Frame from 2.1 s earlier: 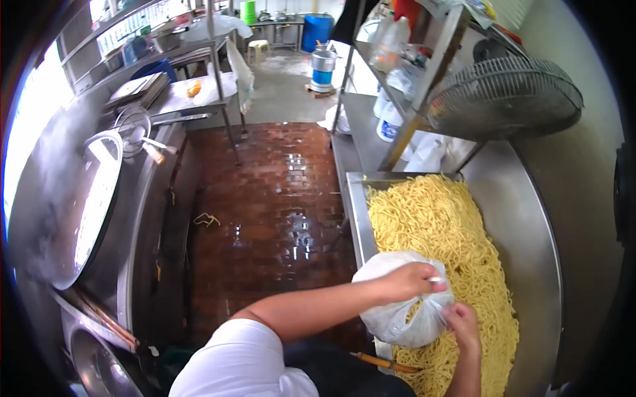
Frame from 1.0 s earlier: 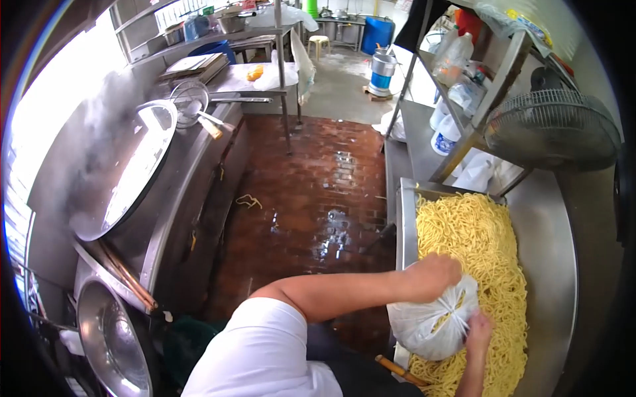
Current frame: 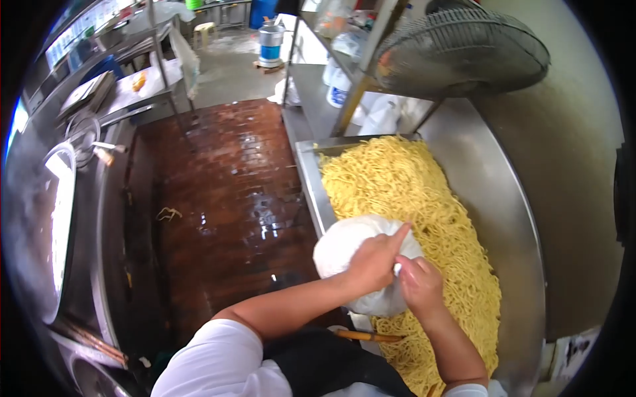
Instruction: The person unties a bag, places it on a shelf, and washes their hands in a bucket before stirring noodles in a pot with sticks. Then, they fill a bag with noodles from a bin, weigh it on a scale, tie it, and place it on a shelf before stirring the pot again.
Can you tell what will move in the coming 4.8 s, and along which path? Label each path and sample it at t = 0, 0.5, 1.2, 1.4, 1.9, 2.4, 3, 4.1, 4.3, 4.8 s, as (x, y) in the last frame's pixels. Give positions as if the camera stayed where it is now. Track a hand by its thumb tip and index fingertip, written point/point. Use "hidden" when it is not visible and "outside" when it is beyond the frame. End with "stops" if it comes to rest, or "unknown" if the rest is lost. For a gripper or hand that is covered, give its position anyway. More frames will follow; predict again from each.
filled white plastic bag: (364, 264) (378, 262) (337, 317) (344, 325) outside hidden hidden hidden hidden hidden
left hand: (393, 265)/(405, 221) (395, 269)/(407, 261) (283, 343)/(273, 320) (263, 389)/(253, 373) outside unknown
right hand: (402, 269)/(400, 260) (410, 251)/(402, 247) (389, 265)/(392, 257) (390, 264)/(389, 257) outside unknown

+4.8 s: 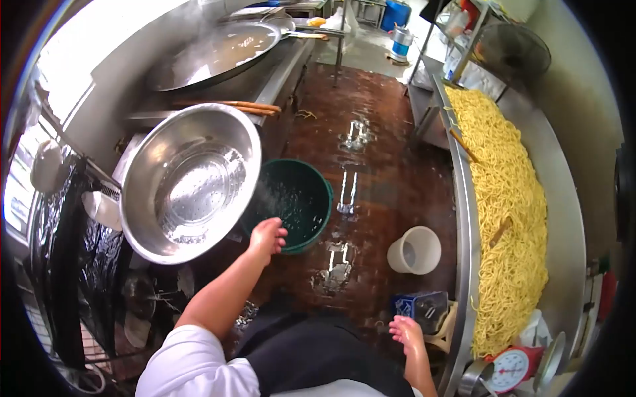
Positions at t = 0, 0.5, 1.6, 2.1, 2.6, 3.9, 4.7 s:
left hand: (277, 218)/(280, 221) (254, 176)/(258, 180) (249, 165)/(249, 165) (250, 169)/(247, 174) (263, 230)/(270, 236) (263, 228)/(272, 230) (259, 112)/(250, 115)
right hand: (396, 318)/(394, 316) (380, 282)/(382, 282) (388, 221)/(389, 223) (383, 209)/(382, 213) (284, 220)/(280, 226) (285, 217)/(281, 222) (261, 106)/(261, 110)

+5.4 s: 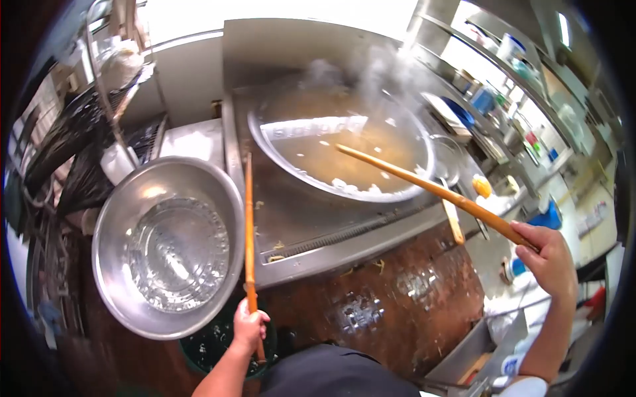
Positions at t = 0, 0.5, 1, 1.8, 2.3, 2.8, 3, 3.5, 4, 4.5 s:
long wooden stick: (250, 258) (274, 194) (275, 105) (318, 139) (314, 155) (313, 168) (311, 182) (275, 136) (317, 122) (325, 150)
long wooden stick: (442, 193) (368, 163) (370, 139) (440, 151) (412, 144) (461, 155) (433, 165) (382, 146) (438, 132) (423, 133)
boiling noodles: hidden hidden (353, 126) (390, 119) (382, 127) (398, 126) (386, 137) (361, 144) (381, 130) (373, 137)
left hand: (261, 314)/(256, 295) (243, 282)/(243, 273) (259, 121)/(253, 123) (343, 130)/(337, 129) (335, 144)/(328, 142) (330, 158)/(322, 155) (323, 168)/(313, 167) (246, 145)/(241, 152) (345, 114)/(341, 115) (349, 142)/(346, 141)
right hand: (520, 246)/(517, 223) (371, 166)/(376, 167) (376, 140)/(375, 141) (455, 150)/(452, 150) (421, 143)/(420, 146) (491, 149)/(487, 149) (444, 160)/(441, 162) (382, 137)/(382, 141) (468, 131)/(467, 132) (434, 127)/(434, 132)

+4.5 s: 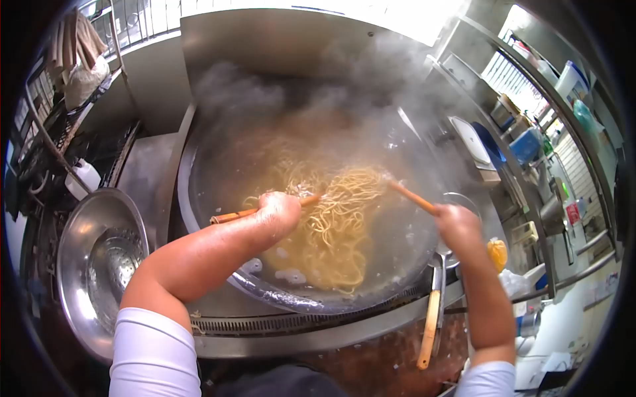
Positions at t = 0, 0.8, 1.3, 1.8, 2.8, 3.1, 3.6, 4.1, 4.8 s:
long wooden stick: (270, 208) (181, 276) (118, 200) (238, 157) (221, 234) (189, 269) (153, 186) (251, 166) (238, 254)
long wooden stick: (425, 204) (419, 284) (328, 213) (427, 210) (469, 253) (428, 235) (354, 197) (467, 207) (409, 215)
boiling noodles: (328, 213) (293, 235) (295, 222) (319, 210) (311, 226) (301, 218) (299, 205) (302, 213) (297, 212)
left hand: (287, 216)/(288, 210) (180, 281)/(178, 274) (91, 218)/(92, 220) (247, 157)/(239, 162) (226, 243)/(224, 234) (183, 278)/(175, 269) (100, 223)/(102, 228) (259, 170)/(257, 167) (255, 259)/(256, 251)
right hand: (441, 211)/(441, 214) (492, 310)/(485, 284) (337, 221)/(339, 214) (474, 239)/(469, 232) (530, 295)/(526, 273) (456, 241)/(451, 239) (357, 200)/(355, 199) (544, 246)/(538, 240) (438, 239)/(436, 228)

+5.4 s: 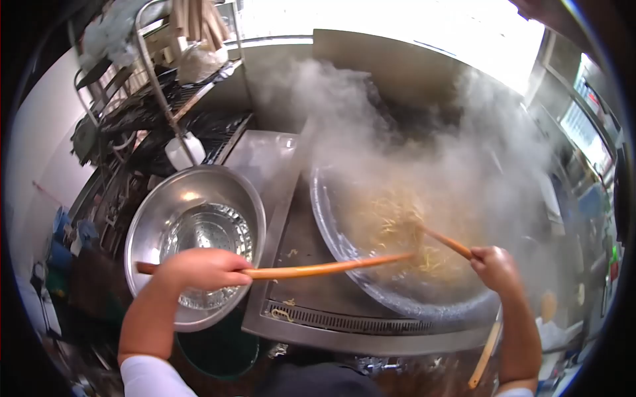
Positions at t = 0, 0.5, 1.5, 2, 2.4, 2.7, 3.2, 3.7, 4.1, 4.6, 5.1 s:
long wooden stick: (273, 273) (313, 168) (398, 224) (311, 284) (266, 328) (266, 337) (315, 370) hidden hidden hidden hidden
long wooden stick: (455, 245) (461, 234) (487, 227) (528, 316) (309, 364) (317, 375) (332, 371) hidden hidden hidden hidden
boiling noodles: (402, 228) (413, 224) (420, 228) (422, 237) (422, 237) (422, 237) (422, 237) hidden hidden hidden hidden
left hand: (249, 281)/(249, 274) (314, 172)/(308, 169) (411, 229)/(410, 224) (256, 331)/(262, 327) (266, 358)/(268, 347) (268, 353)/(268, 342) (345, 395)/(345, 380) outside outside unknown
right hand: (474, 260)/(474, 252) (460, 241)/(459, 235) (490, 241)/(489, 234) (552, 381)/(559, 364) outside (319, 379)/(318, 386) outside unknown

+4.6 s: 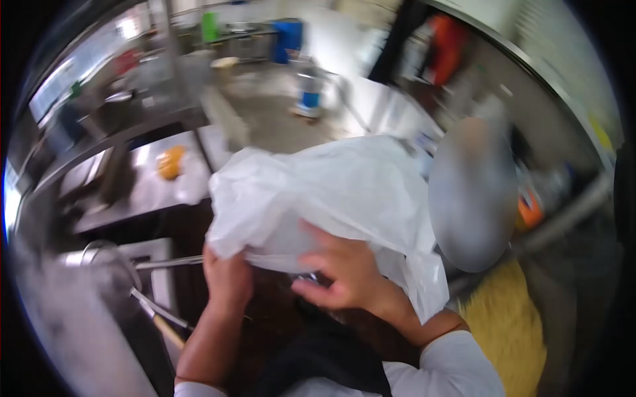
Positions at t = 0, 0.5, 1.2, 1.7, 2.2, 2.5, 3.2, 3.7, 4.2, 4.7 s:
thin white plastic bag: (328, 203) (404, 358) outside outside (498, 384) (493, 391) (490, 388) (512, 369) (495, 372) (477, 374)
handful of yellow noodles: hidden hidden hidden hidden hidden hidden (521, 298) (586, 316) (527, 341) hidden
left hand: (243, 229)/(238, 208) (359, 325)/(379, 311) outside (498, 388)/(494, 390) (493, 367)/(493, 370) (497, 360)/(498, 368) (488, 358)/(489, 365) (517, 323)/(520, 327) (506, 321)/(510, 322) (490, 325)/(491, 327)
right hand: (304, 280)/(307, 264) (411, 390)/(414, 391) outside unknown

